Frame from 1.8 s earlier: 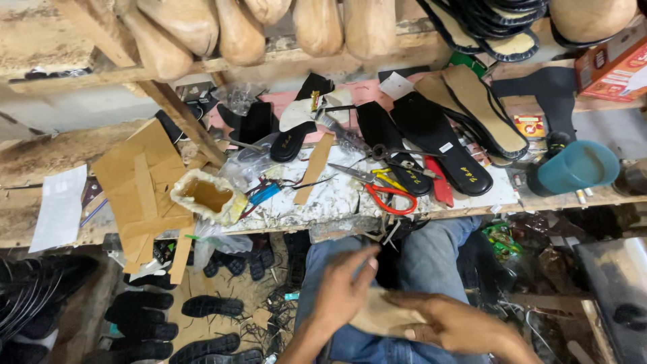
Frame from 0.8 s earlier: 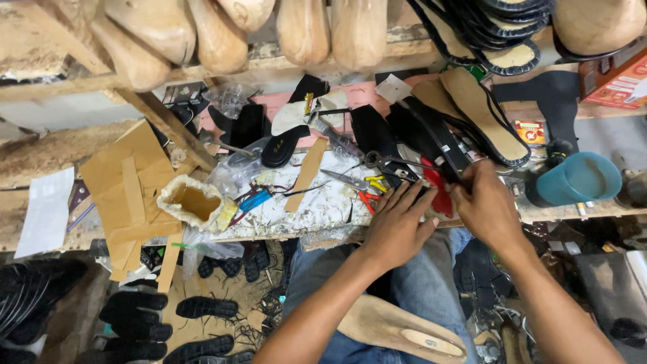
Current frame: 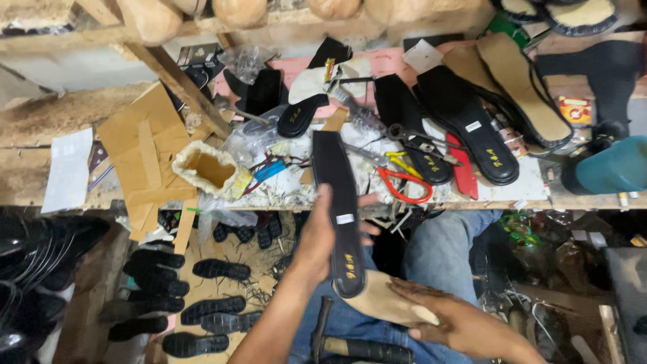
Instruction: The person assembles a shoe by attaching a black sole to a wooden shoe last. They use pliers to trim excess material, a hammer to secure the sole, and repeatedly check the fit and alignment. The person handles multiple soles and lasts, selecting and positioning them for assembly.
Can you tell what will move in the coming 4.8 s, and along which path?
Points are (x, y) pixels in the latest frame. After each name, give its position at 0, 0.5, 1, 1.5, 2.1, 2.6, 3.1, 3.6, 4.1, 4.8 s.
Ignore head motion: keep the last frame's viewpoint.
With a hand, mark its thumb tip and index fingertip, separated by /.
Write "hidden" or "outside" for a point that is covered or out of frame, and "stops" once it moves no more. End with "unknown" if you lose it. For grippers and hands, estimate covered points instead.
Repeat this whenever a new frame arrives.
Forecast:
wooden shoe last: (389, 300) (368, 251) (401, 268) (388, 263) (398, 274) (396, 274) (380, 266) (384, 266) (392, 267) (392, 267)
black insole with tan underside: (339, 210) (338, 237) (380, 260) (365, 257) (385, 260) (385, 260) (371, 263) stops
left hand: (323, 187)/(362, 188) (375, 261)/(366, 234) (353, 262)/(362, 238) (345, 281)/(335, 234) (346, 248)/(342, 237) (345, 247)/(341, 236) (344, 251)/(341, 239) (345, 253)/(341, 242) (345, 253)/(340, 240) (346, 255)/(349, 236)
right hand: (413, 334)/(397, 287) (406, 293)/(407, 251) (373, 291)/(370, 249) (373, 281)/(370, 239) (451, 211)/(454, 205) (454, 200)/(463, 193) (402, 274)/(391, 255) (387, 266)/(385, 258) (370, 260)/(373, 251) (364, 284)/(368, 243)

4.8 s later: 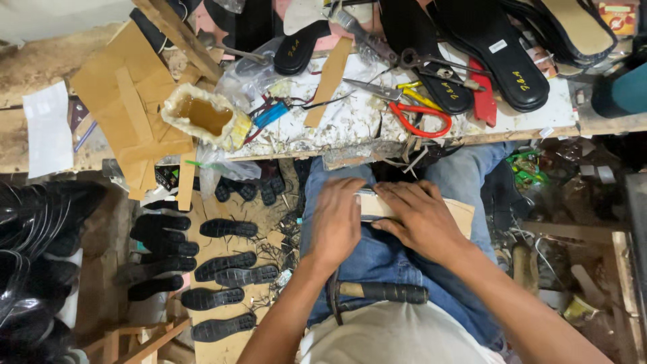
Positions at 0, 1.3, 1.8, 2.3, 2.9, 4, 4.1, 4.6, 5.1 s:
wooden shoe last: (406, 209) (421, 215) (412, 213) (408, 212) (409, 214) (342, 245) (340, 247) (341, 244) (406, 206)
black insole with tan underside: (384, 203) (402, 209) (399, 209) (398, 209) (409, 211) (300, 189) (299, 191) (300, 188) (401, 202)
hammer with black-wrapped handle: (370, 291) (426, 237) (434, 240) (429, 226) (395, 293) stops
left hand: (357, 201)/(360, 181) (374, 199)/(362, 182) (374, 200)/(344, 167) (373, 199)/(345, 167) (388, 210)/(408, 187) (294, 208)/(341, 198) (297, 209)/(350, 203) (301, 220)/(343, 200) (432, 236)/(465, 194)
right hand: (376, 228)/(379, 188) (425, 247)/(419, 212) (430, 247)/(417, 237) (429, 238)/(420, 210) (443, 223)/(454, 199) (388, 170)/(383, 155) (374, 119)/(373, 110) (406, 104)/(404, 98) (525, 161)/(521, 154)

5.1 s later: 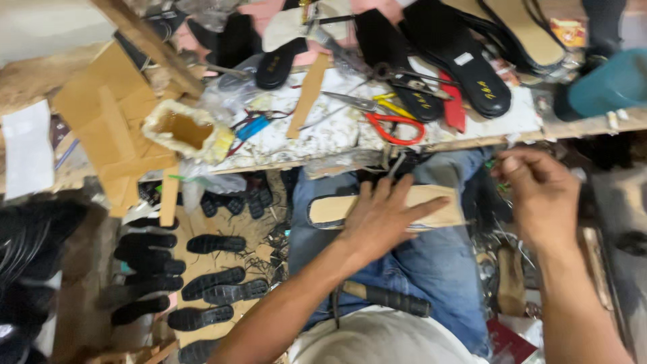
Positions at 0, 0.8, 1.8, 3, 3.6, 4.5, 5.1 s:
hammer with black-wrapped handle: (374, 295) (374, 295) (464, 288) (471, 248) (476, 245) (499, 224) (512, 240)
left hand: (416, 241)/(444, 199) (422, 241)/(419, 188) (422, 237)/(418, 187) (429, 215)/(428, 191) (429, 215)/(425, 191) (431, 226)/(424, 190) (430, 227)/(423, 191)
right hand: (498, 164)/(495, 158) (430, 221)/(436, 211) (459, 299)/(444, 275) (469, 265)/(472, 239) (469, 260)/(470, 240) (507, 222)/(492, 201) (513, 251)/(518, 224)

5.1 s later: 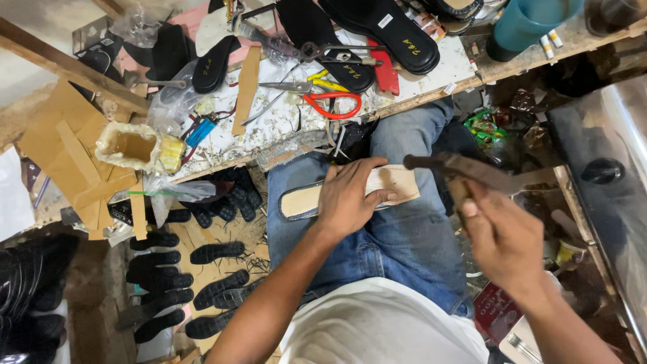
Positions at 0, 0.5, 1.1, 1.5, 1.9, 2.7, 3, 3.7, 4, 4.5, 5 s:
wooden shoe last: (352, 194) (351, 193) (350, 193) (352, 193) (348, 191) (301, 154) (291, 157) (290, 230) (294, 237) (289, 233) (293, 213)
black insole with tan underside: (350, 192) (349, 191) (348, 191) (349, 191) (346, 189) hidden hidden (254, 172) (258, 186) (255, 172) (312, 178)
hammer with black-wrapped handle: (460, 190) (431, 210) (437, 196) (465, 190) (446, 216) (348, 268) stops
scissors with red and yellow handles: (316, 93) (316, 93) (316, 93) (316, 93) (316, 93) (316, 93) (316, 93) (316, 93) (318, 92) (340, 34) (332, 181)
left hand: (395, 195)/(382, 161) (397, 193)/(383, 158) (396, 196)/(382, 159) (395, 195)/(382, 161) (390, 199)/(389, 172) (251, 136)/(306, 105) (243, 135)/(287, 100) (266, 196)/(268, 184) (273, 213)/(275, 198) (261, 192)/(261, 177) (254, 167)/(261, 147)
right hand: (468, 201)/(468, 174) (436, 229)/(434, 217) (445, 210)/(444, 184) (476, 196)/(475, 170) (450, 220)/(449, 207) (354, 247)/(351, 175) (351, 236)/(347, 165) (352, 110)/(351, 95) (346, 106)/(354, 86) (364, 57)/(362, 67) (369, 242)/(352, 167)

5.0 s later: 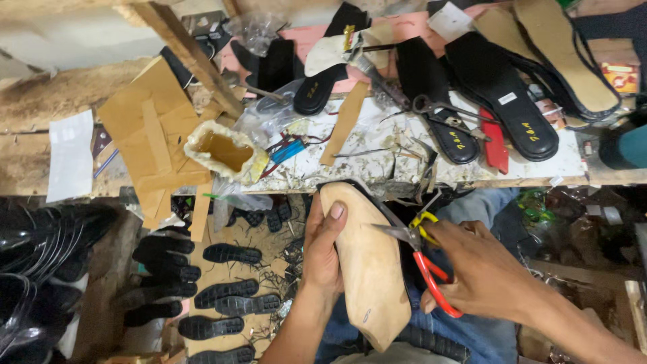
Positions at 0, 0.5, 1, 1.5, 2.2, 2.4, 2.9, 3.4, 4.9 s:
wooden shoe last: (368, 263) (371, 267) (369, 266) (339, 264) (367, 294) (337, 272) (296, 183) (283, 196) (282, 191)
black insole with tan underside: (396, 233) (389, 216) (394, 224) (370, 217) hidden hidden hidden (291, 169) (283, 157)
scissors with red and yellow handles: (420, 243) (418, 244) (420, 234) (444, 254) (441, 217) (471, 212) (426, 239) (411, 256) (408, 226)
left hand: (342, 206)/(347, 184) (346, 215)/(351, 191) (367, 228)/(369, 201) (373, 254)/(374, 227) (390, 235)/(384, 202) (358, 241)/(356, 195) (350, 228)/(311, 190) (346, 240)/(314, 204) (338, 243)/(327, 215)
right hand: (427, 309)/(425, 225) (426, 285)/(419, 230) (428, 268)/(424, 217) (455, 293)/(453, 261) (422, 242)/(416, 233) (447, 227)/(430, 219) (416, 285)/(411, 225) (406, 294)/(404, 226) (409, 250)/(411, 231)

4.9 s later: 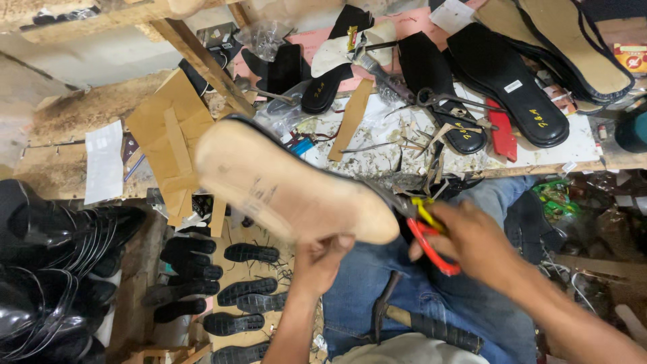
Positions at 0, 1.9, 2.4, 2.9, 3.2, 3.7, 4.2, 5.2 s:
wooden shoe last: (293, 187) outside stops
scissors with red and yellow handles: (417, 217) (423, 134) stops
wooden shoe last: hidden outside outside outside outside outside outside (429, 260)
right hand: (418, 241)/(421, 223) outside outside (555, 104)/(564, 75) (490, 168)/(488, 146) (462, 202)/(457, 186) outside (574, 35)/(579, 17)

